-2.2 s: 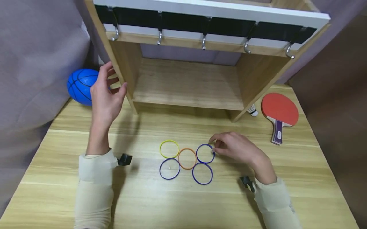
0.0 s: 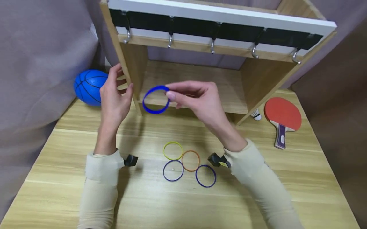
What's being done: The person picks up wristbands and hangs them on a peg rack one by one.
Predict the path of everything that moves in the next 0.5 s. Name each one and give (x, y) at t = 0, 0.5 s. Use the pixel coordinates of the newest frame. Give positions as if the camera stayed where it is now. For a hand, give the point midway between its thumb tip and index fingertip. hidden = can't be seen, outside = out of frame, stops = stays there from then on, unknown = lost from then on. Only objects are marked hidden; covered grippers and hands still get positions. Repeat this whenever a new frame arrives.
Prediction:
blue wristband: (157, 100) (128, 52)
right hand: (175, 93) (154, 50)

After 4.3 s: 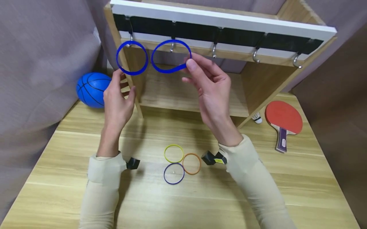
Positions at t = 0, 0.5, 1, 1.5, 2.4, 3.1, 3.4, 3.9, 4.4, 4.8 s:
orange wristband: (192, 163) (192, 163) (192, 163) (192, 163) (192, 163) (193, 163) (196, 155) (207, 88) (209, 67) (208, 68)
right hand: (197, 62) (196, 63) (202, 71) (206, 123) (201, 157) (204, 154) (205, 145) (229, 78) (233, 54) (230, 56)

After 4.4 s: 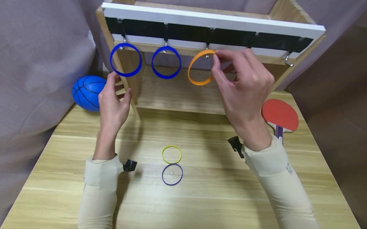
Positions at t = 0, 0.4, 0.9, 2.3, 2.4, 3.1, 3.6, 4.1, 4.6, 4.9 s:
yellow wristband: (172, 155) (172, 155) (172, 155) (173, 155) (172, 155) (194, 134) (242, 81) (245, 70) (243, 71) (240, 72)
right hand: (225, 55) (222, 57) (193, 128) (185, 148) (186, 148) (208, 126) (266, 67) (272, 56) (267, 58) (266, 65)

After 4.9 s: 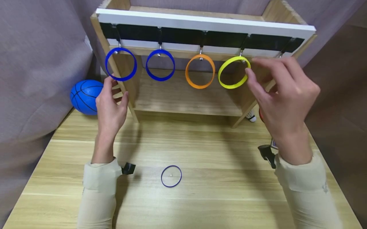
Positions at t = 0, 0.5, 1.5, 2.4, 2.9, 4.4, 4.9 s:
blue wristband: (171, 176) (171, 176) (171, 178) (172, 181) (173, 181) (197, 148) (291, 77)
right hand: (258, 66) (206, 137) (182, 170) (183, 170) (183, 170) (212, 137) (317, 65)

